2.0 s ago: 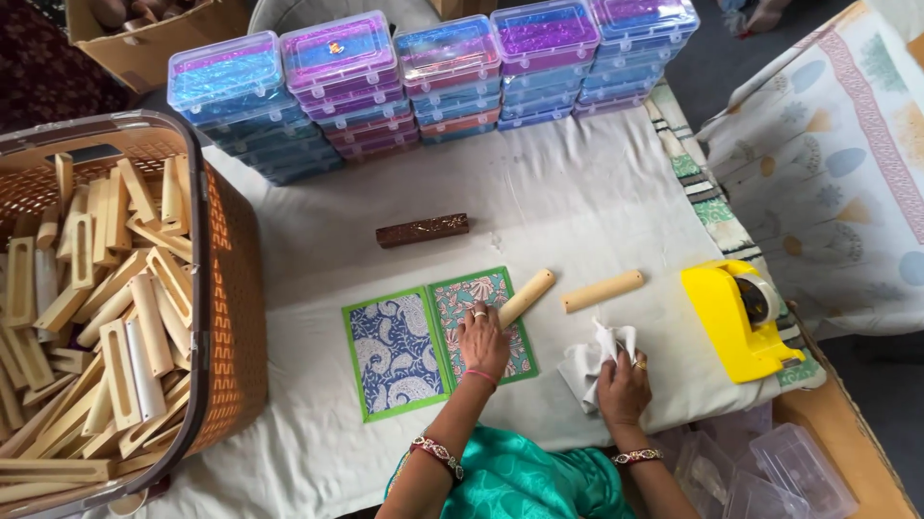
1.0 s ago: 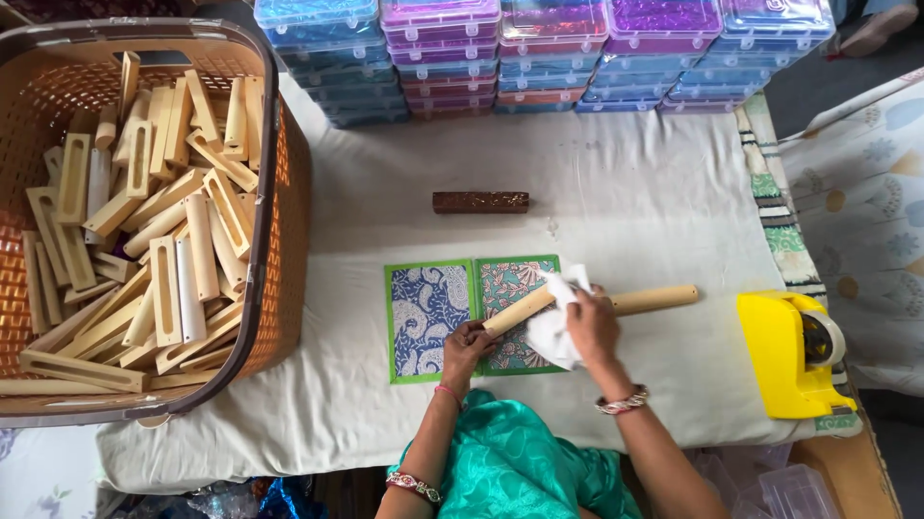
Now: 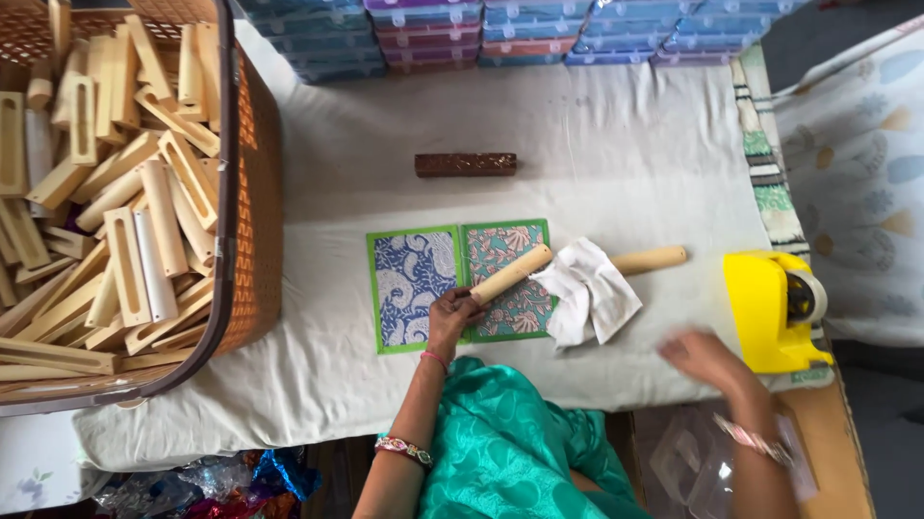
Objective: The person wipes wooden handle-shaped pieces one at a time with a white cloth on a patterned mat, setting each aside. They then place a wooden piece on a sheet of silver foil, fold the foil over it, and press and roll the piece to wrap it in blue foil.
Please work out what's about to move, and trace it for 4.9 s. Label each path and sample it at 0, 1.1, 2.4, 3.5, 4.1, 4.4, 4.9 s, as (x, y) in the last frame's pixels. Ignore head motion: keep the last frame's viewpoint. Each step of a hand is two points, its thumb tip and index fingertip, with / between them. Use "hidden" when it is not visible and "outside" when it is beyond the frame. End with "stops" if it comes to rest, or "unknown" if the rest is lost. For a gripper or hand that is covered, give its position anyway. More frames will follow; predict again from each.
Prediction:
white cloth: (589, 293) (469, 296) (518, 311) (532, 301) (504, 254) (479, 274) (468, 302)
slotted wooden handle piece: (511, 274) (505, 266) (480, 272) (492, 268) (491, 273) (494, 275) (485, 250)
left hand: (476, 296)/(473, 289) (473, 305)/(470, 290) (483, 292)/(498, 283) (475, 309)/(456, 294) (466, 302)/(456, 289) (459, 304)/(458, 290) (473, 299)/(474, 287)
right hand: (662, 351)/(670, 352) (479, 315)/(469, 291) (546, 282)/(543, 257) (549, 278)/(548, 251) (530, 270)/(519, 241) (509, 289)/(489, 266) (497, 314)/(479, 285)

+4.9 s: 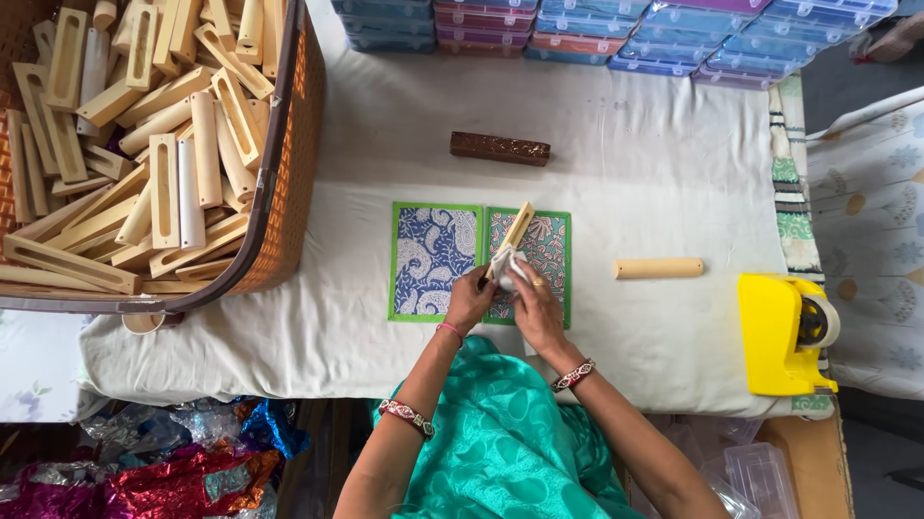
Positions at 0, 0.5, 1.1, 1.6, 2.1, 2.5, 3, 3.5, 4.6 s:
white cloth: (507, 268) (527, 213) (521, 221) (483, 262) (514, 256) (547, 240) (543, 245) (531, 232) (555, 268)
slotted wooden handle piece: (514, 235) (501, 252) (498, 257) (512, 236) (522, 267) (513, 264) (506, 260) (502, 263) (521, 276)
left hand: (496, 280)/(498, 270) (490, 278)/(494, 263) (489, 278)/(490, 261) (489, 284)/(492, 281) (493, 281)/(493, 265) (482, 273)/(482, 258) (481, 272)/(488, 277) (483, 277)/(489, 276) (498, 288)/(507, 295)
right hand: (519, 297)/(506, 266) (543, 236)/(524, 220) (533, 242)/(514, 231) (503, 280)/(475, 262) (523, 286)/(512, 258) (555, 265)/(550, 241) (539, 256)/(539, 234) (536, 257)/(529, 228) (557, 245)/(558, 226)

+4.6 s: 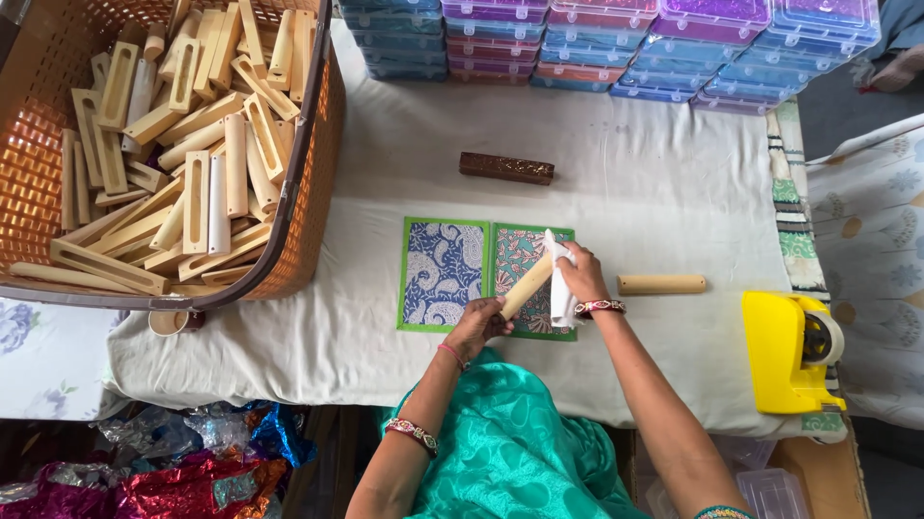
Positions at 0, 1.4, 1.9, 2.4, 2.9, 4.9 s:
white cloth: (560, 281) (510, 268) (543, 267) (498, 294) (507, 258) (625, 330)
slotted wooden handle piece: (525, 287) (511, 282) (504, 278) (513, 269) (507, 286) (627, 256)
left hand: (503, 298)/(513, 306) (509, 307)/(515, 303) (503, 306)/(480, 289) (492, 304)/(487, 297) (504, 311)/(492, 291) unknown
right hand: (562, 259)/(562, 241) (532, 293)/(512, 271) (555, 265)/(542, 242) (506, 313)/(498, 300) (525, 293)/(510, 264) (634, 353)/(633, 326)

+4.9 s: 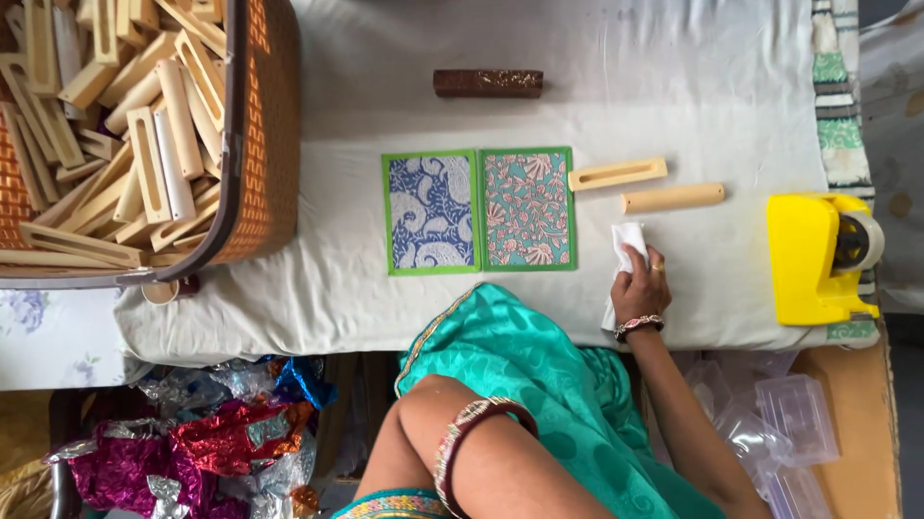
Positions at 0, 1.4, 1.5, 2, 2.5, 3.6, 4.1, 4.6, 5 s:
white cloth: (627, 254) (619, 276) stops
slotted wooden handle piece: (618, 174) (597, 185) (593, 181) (588, 181) (551, 182) (504, 185) (559, 165) (575, 164) (572, 159)
rounded wooden handle piece: (673, 198) (599, 177) (595, 174) (590, 174) (553, 174) (505, 177) (562, 158) (578, 158) (573, 153)
right hand: (627, 280)/(625, 252) (624, 188)/(615, 168) (620, 186)/(606, 168) (609, 187)/(599, 165) (568, 192)/(560, 164) (528, 193)/(520, 166) (574, 180)/(576, 153) (591, 182)/(592, 153) (581, 177)/(587, 148)

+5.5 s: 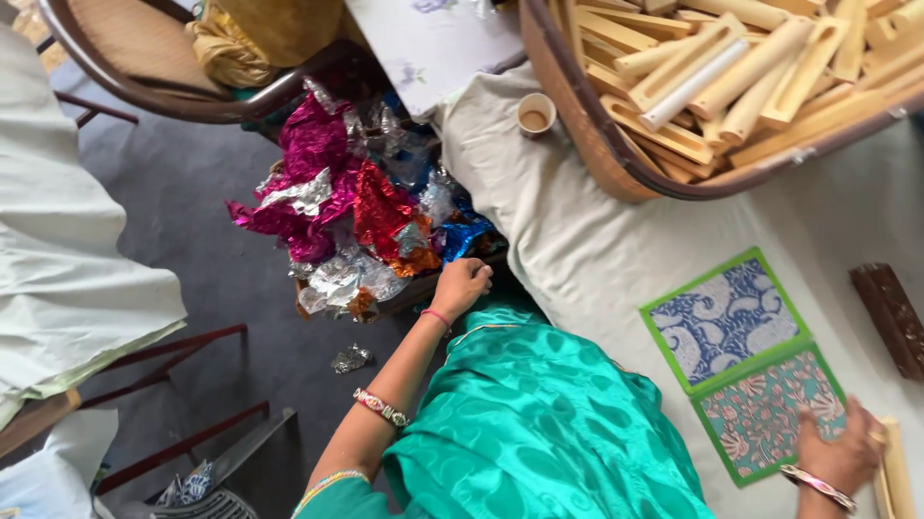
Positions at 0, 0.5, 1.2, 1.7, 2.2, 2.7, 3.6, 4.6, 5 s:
blue and silver foil sheet: (462, 238) (462, 238) (471, 249) (697, 313) (738, 363) (709, 360) (766, 363) (743, 384) (734, 368)
left hand: (489, 270)/(490, 269) (428, 241)/(417, 228) (458, 229)/(466, 233) (707, 279)/(728, 290) (743, 333)/(745, 336) (730, 321)/(724, 314) (765, 406)/(787, 410) (721, 412)/(776, 390) (707, 398)/(751, 338)
right hand: (802, 419)/(844, 413) (689, 360)/(718, 345) (676, 328)/(698, 311) (775, 384)/(772, 344) (825, 419)/(811, 391) (782, 396)/(775, 399) (834, 415)/(823, 424) (850, 440)/(900, 444) (758, 385)/(804, 387)

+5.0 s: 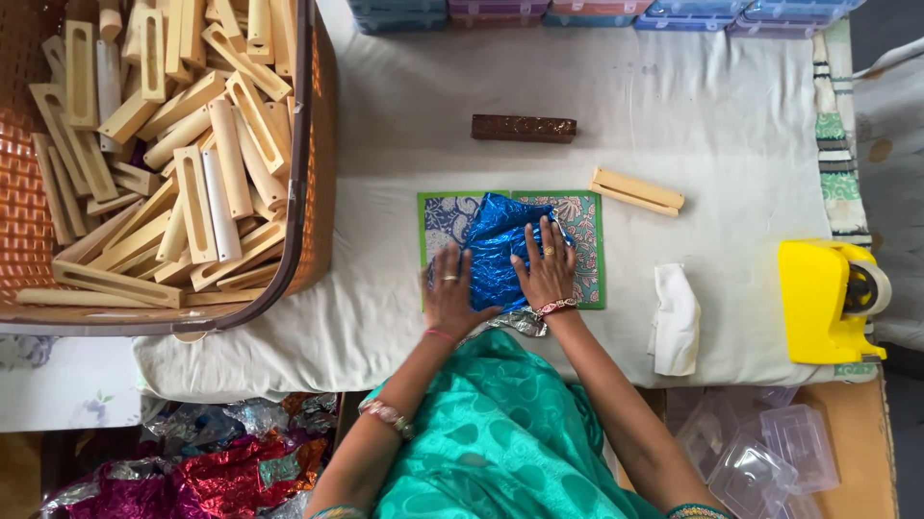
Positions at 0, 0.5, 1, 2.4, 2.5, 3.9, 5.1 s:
left hand: (502, 307)/(469, 248) (539, 284)/(538, 242) (542, 300)/(535, 245) (496, 213)/(482, 180) (493, 204)/(471, 176) (523, 290)/(524, 251) (510, 267)/(506, 228)
right hand: (514, 256)/(529, 224) (558, 247)/(559, 232) (573, 219)/(577, 219) (534, 330)/(530, 323) (535, 330)/(531, 320) (521, 221)/(521, 192) (519, 259)/(522, 238)

